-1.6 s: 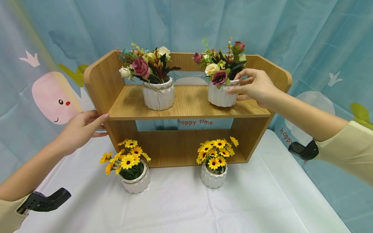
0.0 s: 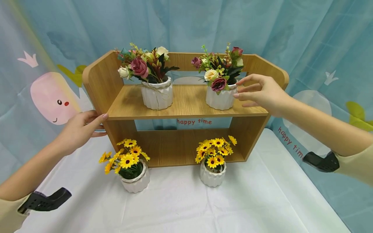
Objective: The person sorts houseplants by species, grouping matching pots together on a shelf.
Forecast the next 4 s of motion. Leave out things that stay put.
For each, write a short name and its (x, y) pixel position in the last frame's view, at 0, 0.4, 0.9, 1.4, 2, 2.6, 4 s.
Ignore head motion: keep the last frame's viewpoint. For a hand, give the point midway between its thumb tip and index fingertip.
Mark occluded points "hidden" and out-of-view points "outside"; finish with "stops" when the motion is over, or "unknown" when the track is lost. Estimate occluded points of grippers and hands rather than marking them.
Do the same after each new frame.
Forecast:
right hand: (233, 88) (233, 101) (230, 113) (229, 124) (227, 139) (223, 155) (219, 172)

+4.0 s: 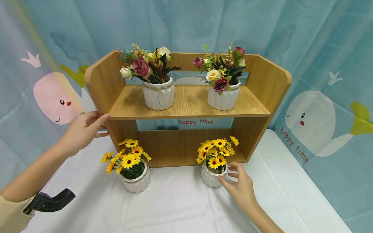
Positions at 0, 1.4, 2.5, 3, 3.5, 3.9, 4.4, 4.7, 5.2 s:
white pot of compact yellow sunflowers: (214, 162) (215, 162) (212, 163) (208, 158) (198, 150) (190, 145) (180, 141) (174, 140) (167, 139)
right hand: (220, 173) (215, 170) (213, 170) (208, 165) (197, 155) (189, 150) (179, 144) (172, 142) (165, 140)

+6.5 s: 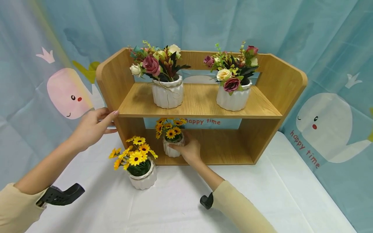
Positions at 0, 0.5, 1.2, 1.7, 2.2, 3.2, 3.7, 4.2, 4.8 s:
white pot of spreading yellow sunflowers: (138, 164) (138, 164) (138, 164) (138, 164) (138, 164) (136, 168) stops
right hand: (171, 138) (176, 143) (165, 156) (154, 165) (142, 173) (138, 184) (138, 183) (135, 179) (134, 176)

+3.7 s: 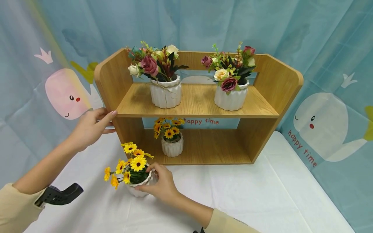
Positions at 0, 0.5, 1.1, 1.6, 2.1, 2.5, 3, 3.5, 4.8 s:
white pot of spreading yellow sunflowers: (135, 171) (135, 171) (135, 171) (135, 171) (136, 172) (139, 174) (149, 173) (159, 173) (185, 164)
right hand: (136, 183) (134, 179) (133, 176) (132, 176) (134, 178) (137, 180) (151, 176) (161, 176) (186, 169)

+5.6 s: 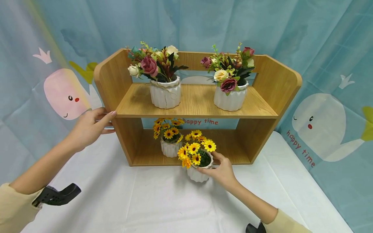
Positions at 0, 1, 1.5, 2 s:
white pot of spreading yellow sunflowers: (198, 157) (211, 144) (215, 139) (217, 139)
right hand: (200, 161) (211, 148) (215, 143) (216, 141)

